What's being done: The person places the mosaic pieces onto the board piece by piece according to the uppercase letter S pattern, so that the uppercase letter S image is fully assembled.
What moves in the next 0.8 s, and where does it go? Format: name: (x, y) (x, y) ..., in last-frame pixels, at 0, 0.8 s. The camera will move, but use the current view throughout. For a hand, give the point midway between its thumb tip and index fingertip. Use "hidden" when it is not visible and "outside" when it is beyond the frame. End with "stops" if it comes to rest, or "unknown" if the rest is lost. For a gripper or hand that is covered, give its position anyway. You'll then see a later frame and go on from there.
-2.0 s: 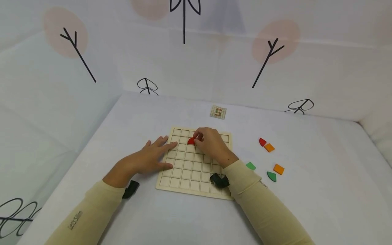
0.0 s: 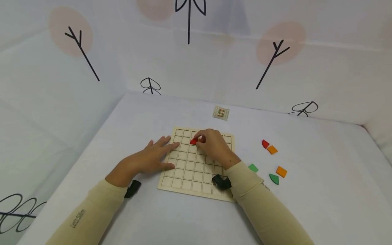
right hand: (200, 142) (217, 132)

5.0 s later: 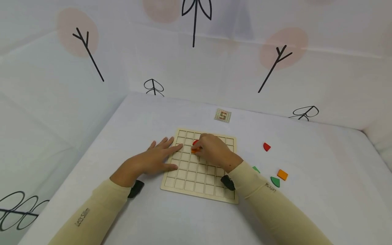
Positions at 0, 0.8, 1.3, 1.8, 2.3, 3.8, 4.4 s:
red quarter-circle tile: (266, 146) (266, 146) (266, 146) (266, 146) (266, 147) (266, 148) (255, 141)
right hand: (199, 152) (214, 152) (249, 146) (271, 142) (272, 147) (271, 150) (262, 143)

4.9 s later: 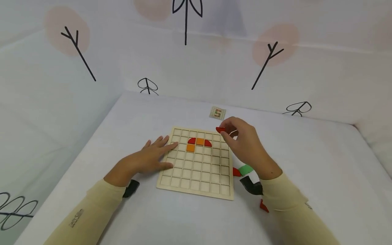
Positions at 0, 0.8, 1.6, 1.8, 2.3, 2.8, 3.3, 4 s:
red quarter-circle tile: hidden (191, 144) (192, 155) stops

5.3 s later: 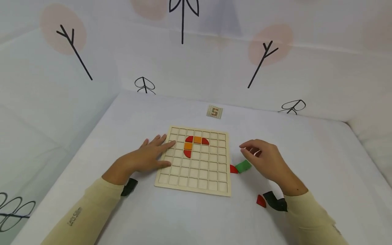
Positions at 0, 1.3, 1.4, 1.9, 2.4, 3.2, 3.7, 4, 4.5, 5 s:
light green square tile: (241, 168) (241, 168) (241, 168) (241, 168) (240, 167) (240, 166) (240, 164) (240, 162) (238, 158) (226, 147)
right hand: (246, 150) (247, 167) (247, 167) (247, 167) (246, 168) (246, 168) (247, 167) (247, 164) (245, 161) (230, 151)

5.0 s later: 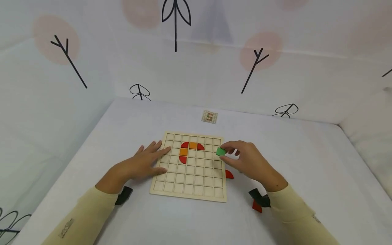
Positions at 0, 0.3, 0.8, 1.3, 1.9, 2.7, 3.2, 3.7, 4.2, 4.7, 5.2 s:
light green square tile: (220, 152) (200, 142) (190, 155) (191, 160) stops
right hand: (225, 155) (205, 146) (194, 158) (196, 162) (196, 162) (197, 162) (196, 162) (196, 161) (195, 162) (207, 156) (243, 169)

